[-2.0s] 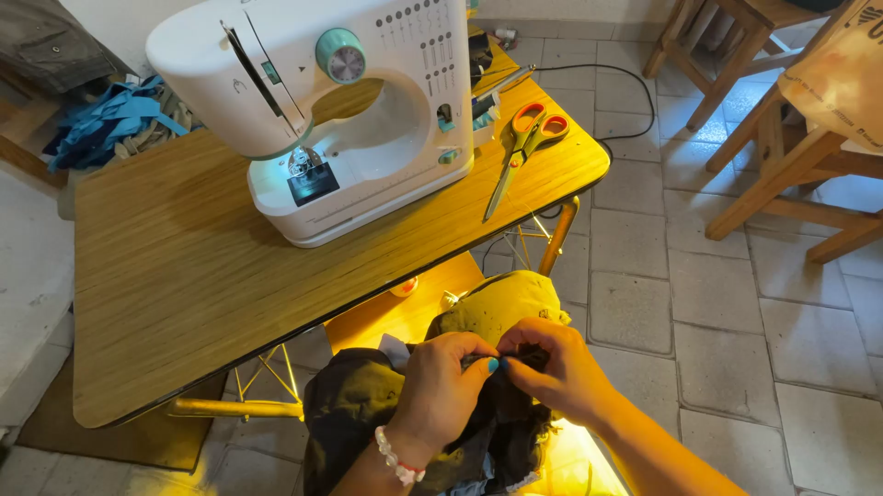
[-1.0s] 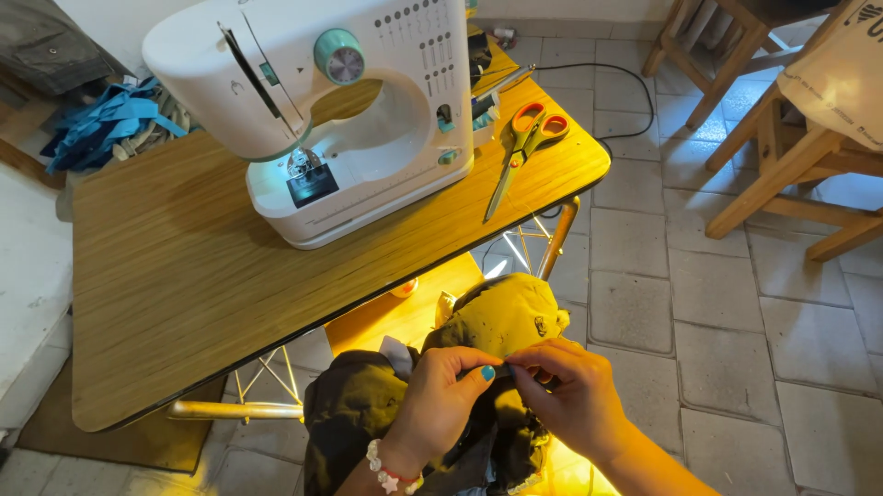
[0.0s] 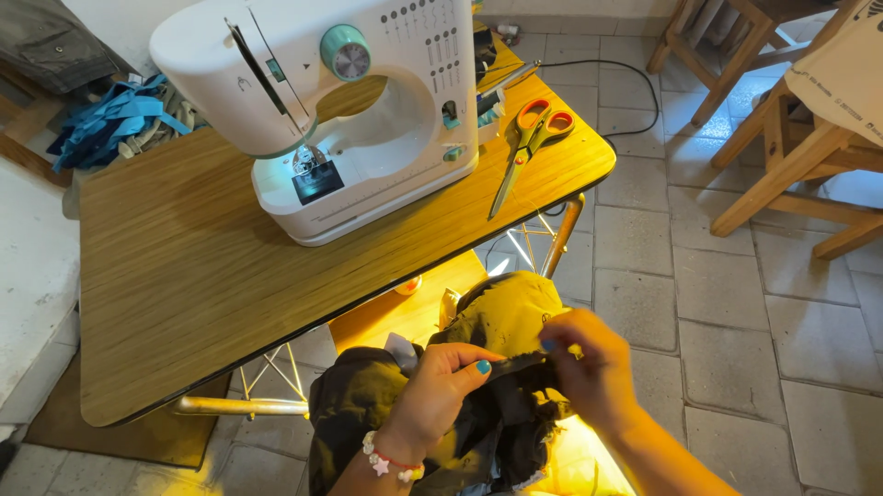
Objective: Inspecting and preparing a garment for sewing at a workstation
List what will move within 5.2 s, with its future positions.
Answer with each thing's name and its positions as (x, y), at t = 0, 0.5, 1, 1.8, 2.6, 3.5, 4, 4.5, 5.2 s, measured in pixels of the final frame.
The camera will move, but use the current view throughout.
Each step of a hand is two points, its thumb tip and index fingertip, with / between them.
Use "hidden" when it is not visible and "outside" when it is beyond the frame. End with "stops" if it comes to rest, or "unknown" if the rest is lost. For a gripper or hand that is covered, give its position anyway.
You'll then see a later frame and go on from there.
left hand: (487, 368)/(505, 360) (492, 367)/(513, 361) (487, 370)/(509, 363) (487, 367)/(503, 362) (490, 372)/(508, 366) (488, 374)/(510, 368) (487, 375)/(502, 374) (490, 386)/(502, 378) (478, 394)/(498, 375)
right hand: (551, 341)/(544, 344) (525, 364)/(517, 365) (553, 335)/(571, 360) (546, 346)/(585, 376) (552, 334)/(574, 355) (523, 357)/(543, 369) (520, 356)/(523, 358) (501, 371)/(495, 368) (504, 369)/(500, 363)

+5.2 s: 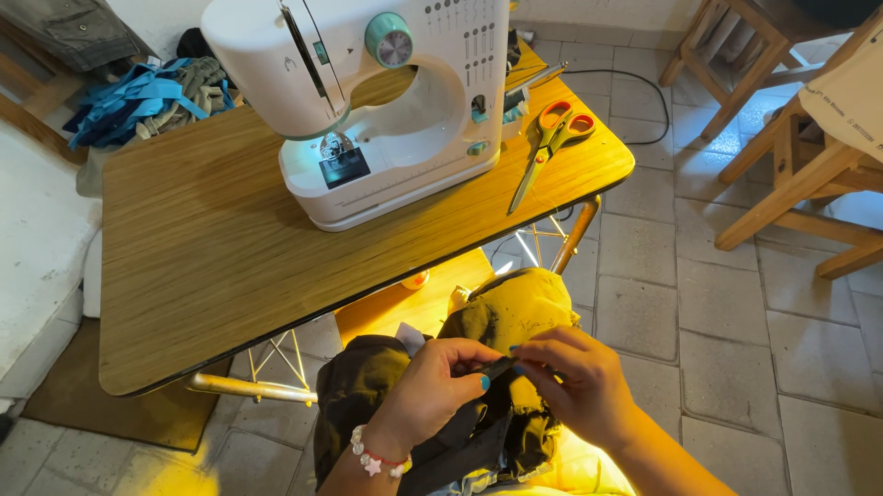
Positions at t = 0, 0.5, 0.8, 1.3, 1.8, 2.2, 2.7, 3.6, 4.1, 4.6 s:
dark olive garment: (488, 408) (490, 410) (489, 407) (486, 403) (487, 403) (486, 406) (489, 406) (493, 384) stops
left hand: (491, 384)/(511, 367) (484, 384)/(510, 370) (472, 385)/(491, 366) (474, 371)/(491, 366) (473, 375)/(498, 367) (488, 379)/(499, 369) (497, 375)/(508, 371) (478, 375)/(493, 370) unknown
right hand: (519, 361)/(516, 355) (531, 348)/(536, 352) (532, 358)/(509, 326) (511, 359)/(505, 348) (508, 369)/(503, 365) (545, 342)/(580, 369) (510, 368)/(513, 373) (529, 356)/(535, 362) unknown

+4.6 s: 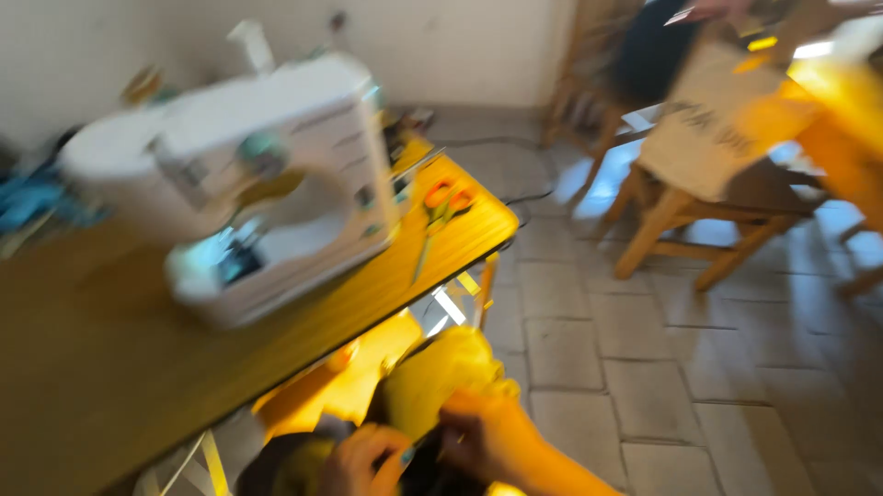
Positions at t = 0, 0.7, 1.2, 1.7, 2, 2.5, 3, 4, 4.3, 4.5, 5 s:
dark olive garment: (421, 462) (413, 480) (420, 492) (416, 490) (420, 488) (427, 476) (441, 470) (440, 471) (429, 477) (416, 477) (416, 492)
left hand: (400, 451)/(407, 448) (402, 454)/(401, 460) (394, 458)/(399, 456) (387, 461)/(403, 452) (386, 468)/(401, 460) (409, 452)/(400, 449) (426, 430)/(434, 428) (434, 426)/(441, 424) (399, 458)/(414, 454) (384, 455)/(405, 438) (403, 456)/(404, 452)
right hand: (447, 428)/(431, 427) (449, 427)/(442, 430) (430, 449)/(414, 450) (429, 453)/(412, 450) (444, 441)/(423, 445) (455, 422)/(451, 422) (452, 422)/(448, 423) (478, 396)/(475, 393) (479, 393)/(475, 390) (467, 408)/(458, 407) (425, 448)/(417, 449)

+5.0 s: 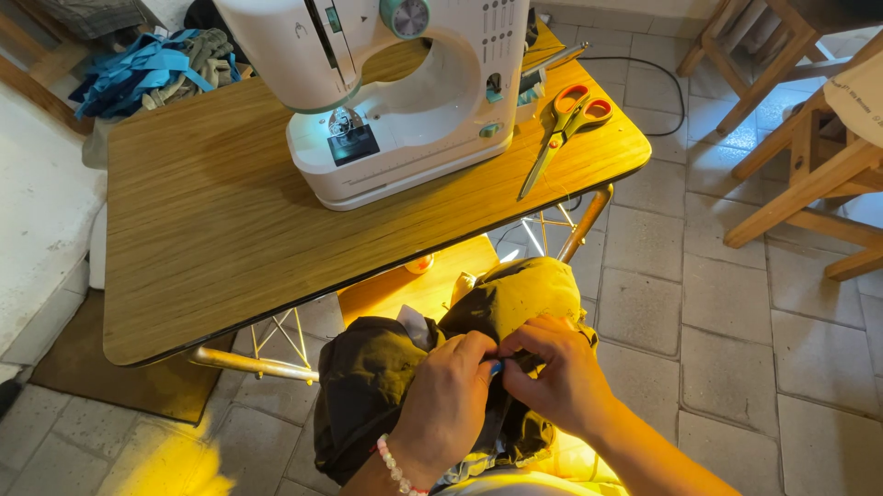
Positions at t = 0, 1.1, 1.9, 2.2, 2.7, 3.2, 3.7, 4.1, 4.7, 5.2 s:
left hand: (489, 364)/(491, 360) (492, 364)/(507, 363) (486, 362)/(507, 359) (480, 361)/(503, 355) (490, 362)/(502, 355) (487, 355)/(497, 368) (472, 369)/(496, 357) (468, 370)/(497, 357) (470, 371)/(500, 357) (483, 363)/(505, 352)
right hand: (511, 363)/(504, 362) (508, 359)/(505, 357) (509, 350)/(511, 351) (530, 342)/(536, 338) (550, 326)/(549, 324) (508, 352)/(505, 350) (505, 357)/(494, 354) (549, 328)/(553, 354) (537, 328)/(551, 342) (510, 355)/(509, 354)

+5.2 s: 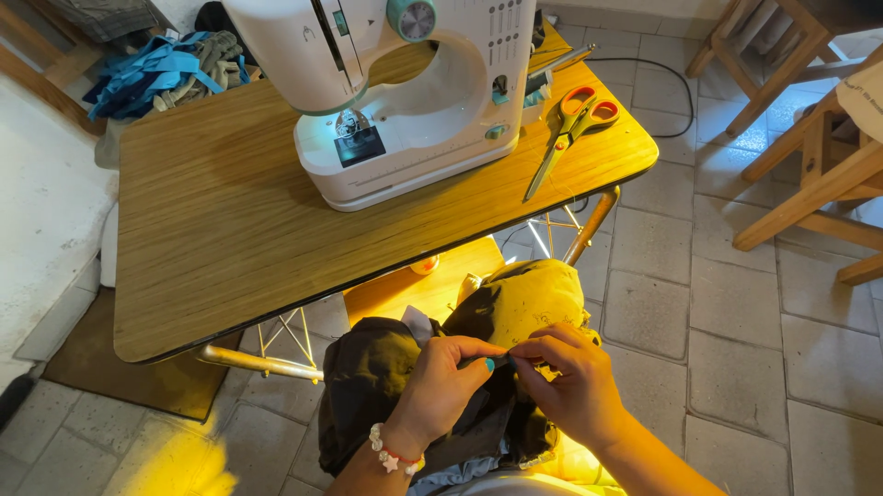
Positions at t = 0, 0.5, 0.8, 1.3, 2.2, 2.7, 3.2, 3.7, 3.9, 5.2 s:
dark olive garment: (494, 394) (492, 395) (491, 396) (492, 395) (497, 396) (492, 391) (485, 390) (479, 382) (497, 375) (511, 387)
left hand: (487, 364)/(509, 354) (487, 362)/(508, 354) (488, 364)/(511, 356) (489, 363)/(512, 357) (502, 362)/(517, 355) (491, 359)/(515, 353) (483, 362)/(507, 353) (459, 350)/(486, 346) (494, 349)/(487, 338) (534, 352)/(548, 354)
right hand: (514, 357)/(513, 356) (525, 356)/(536, 355) (510, 356)/(508, 353) (514, 361)/(513, 354) (519, 357)/(518, 355) (540, 351)/(546, 352) (566, 327)/(573, 344) (557, 356)/(555, 343) (569, 355)/(569, 342) (609, 334)/(607, 334)

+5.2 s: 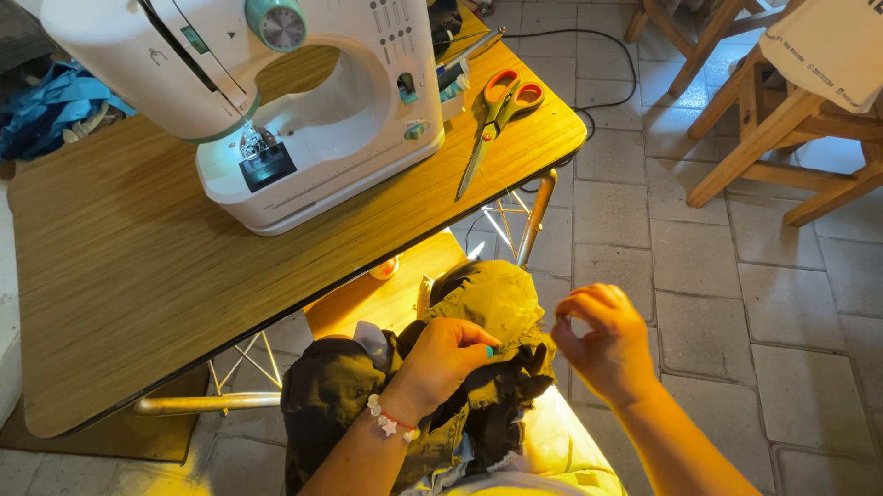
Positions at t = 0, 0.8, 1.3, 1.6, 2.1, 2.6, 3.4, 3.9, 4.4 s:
right hand: (558, 324)/(555, 324) (532, 333)/(534, 335) (505, 356)/(503, 352) (548, 323)/(547, 326) (504, 351)/(501, 351) (537, 325)/(543, 346) (524, 342)/(528, 346) (529, 335)/(529, 335) (504, 352)/(503, 350)

